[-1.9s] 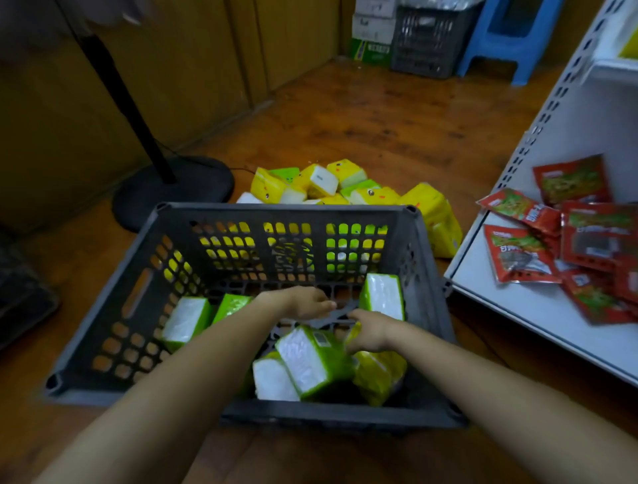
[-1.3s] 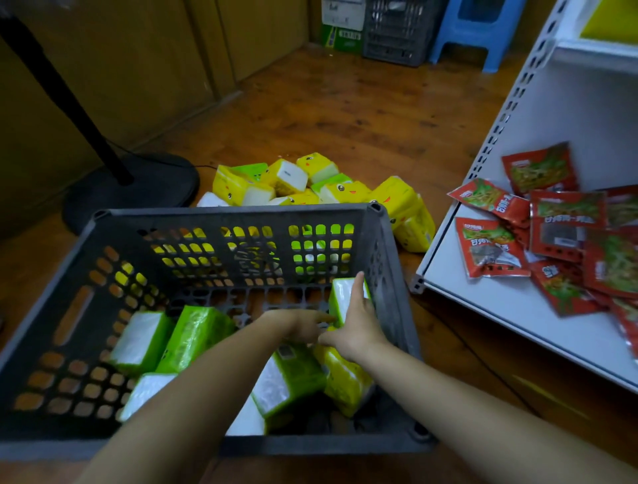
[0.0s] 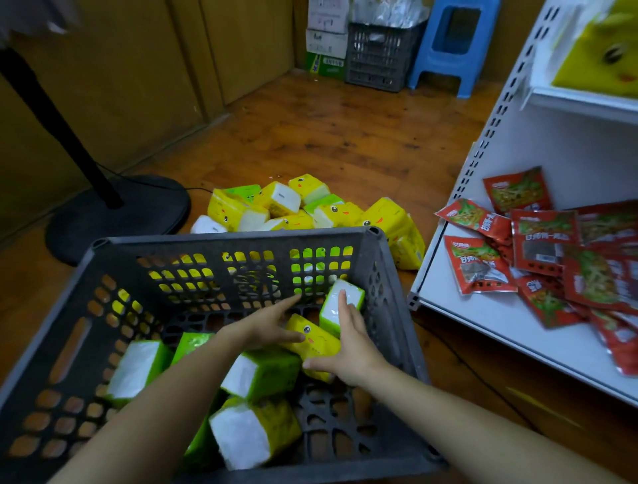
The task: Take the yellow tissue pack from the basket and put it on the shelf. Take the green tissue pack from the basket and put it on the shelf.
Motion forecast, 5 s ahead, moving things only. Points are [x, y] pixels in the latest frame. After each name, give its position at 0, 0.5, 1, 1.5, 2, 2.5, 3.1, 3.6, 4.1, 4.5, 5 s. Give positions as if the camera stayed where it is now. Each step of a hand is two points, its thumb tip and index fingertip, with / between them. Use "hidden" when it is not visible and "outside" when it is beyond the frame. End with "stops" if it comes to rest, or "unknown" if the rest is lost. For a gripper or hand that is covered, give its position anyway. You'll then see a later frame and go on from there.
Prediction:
yellow tissue pack: [314, 345] [309, 345] [301, 324] [348, 18] hidden hidden outside outside outside stops
left hand: [304, 339]/[300, 293] [312, 307]/[312, 305] [292, 285]/[294, 264] [306, 26]/outside unknown
right hand: [302, 362]/[343, 284] [295, 371]/[330, 320] [296, 334]/[333, 287] [362, 87]/outside unknown

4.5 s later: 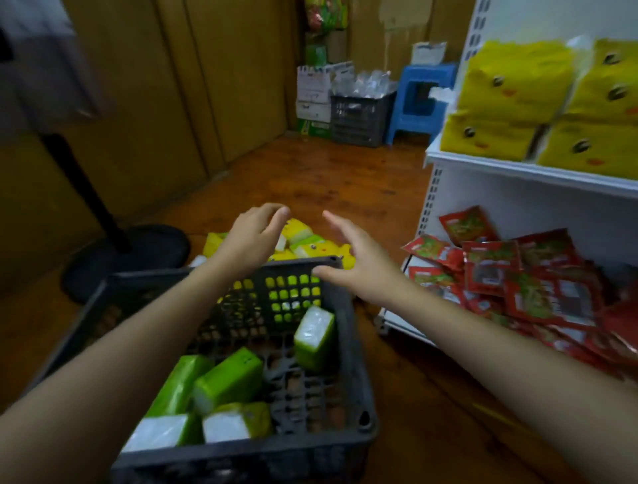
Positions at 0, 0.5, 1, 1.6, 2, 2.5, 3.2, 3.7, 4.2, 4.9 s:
green tissue pack: [228, 379] [228, 379] [228, 379] [235, 359] [229, 363] [235, 361] [218, 257] outside hidden outside
left hand: [285, 207]/[285, 204] [196, 319]/[198, 330] [214, 357]/[211, 362] [238, 345]/[219, 324] [242, 353]/[242, 328] [246, 352]/[235, 319] [225, 262]/[202, 220] outside unknown
right hand: [311, 269]/[319, 210] [221, 352]/[242, 308] [224, 367]/[251, 337] [235, 360]/[265, 329] [238, 359]/[258, 336] [228, 371]/[259, 345] [229, 280]/[244, 233] outside unknown

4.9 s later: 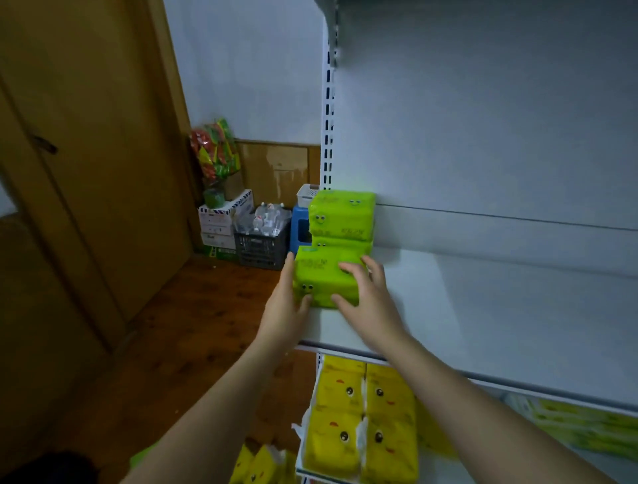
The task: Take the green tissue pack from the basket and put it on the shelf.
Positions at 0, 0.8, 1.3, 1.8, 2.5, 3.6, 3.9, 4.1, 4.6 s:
green tissue pack: [328, 276] [340, 268] [339, 268] [339, 279] stops
left hand: [310, 295]/[290, 250] [325, 298]/[320, 273] [308, 318]/[300, 301] outside/[132, 482] outside outside outside outside outside
right hand: [332, 293]/[338, 262] [349, 286]/[357, 259] [344, 286]/[355, 259] outside/[181, 454] outside outside outside outside outside/[112, 390]

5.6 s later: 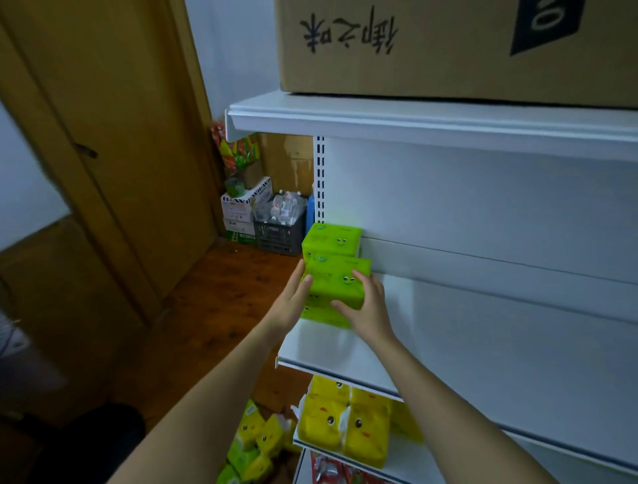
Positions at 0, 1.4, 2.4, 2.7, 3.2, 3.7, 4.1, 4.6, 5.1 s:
green tissue pack: [336, 282] [335, 269] stops
left hand: [312, 275]/[303, 258] [277, 355]/[258, 340] outside outside outside outside outside outside outside
right hand: [331, 300]/[351, 270] [309, 295]/[340, 253] outside outside outside outside outside outside outside

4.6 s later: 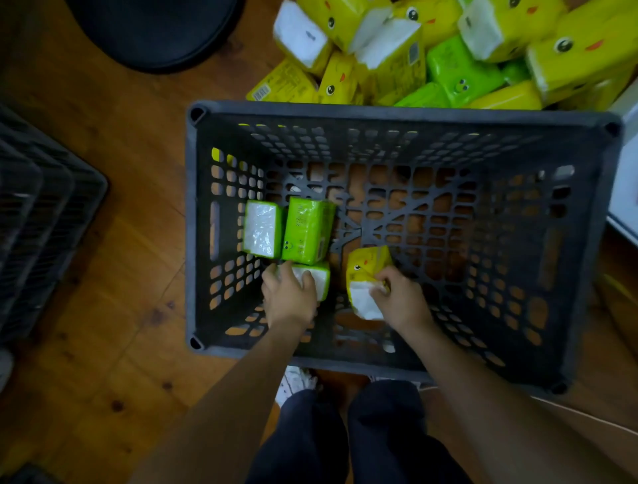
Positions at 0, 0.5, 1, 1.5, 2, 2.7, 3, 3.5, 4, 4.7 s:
yellow tissue pack with white end: [368, 281] [380, 262] [487, 67] hidden hidden hidden hidden hidden hidden hidden
left hand: [303, 269]/[286, 259] [385, 238]/[341, 233] unknown
right hand: [373, 284]/[377, 276] [388, 285]/[402, 282] unknown

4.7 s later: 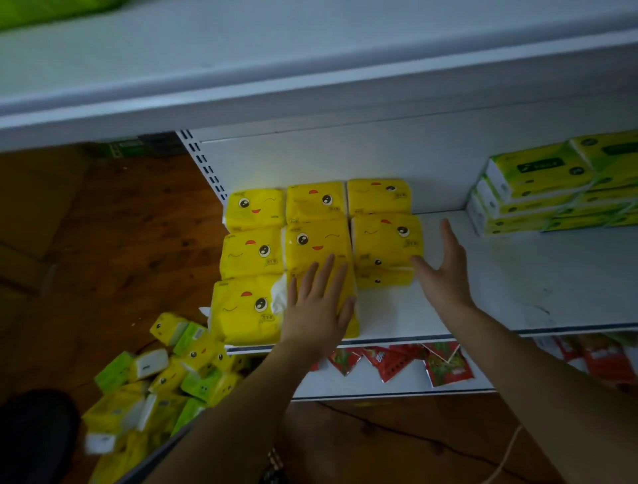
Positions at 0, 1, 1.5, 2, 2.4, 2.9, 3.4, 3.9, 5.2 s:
left hand: [355, 298]/[344, 256] outside outside outside outside outside unknown
right hand: [413, 253]/[444, 218] outside outside outside outside outside unknown

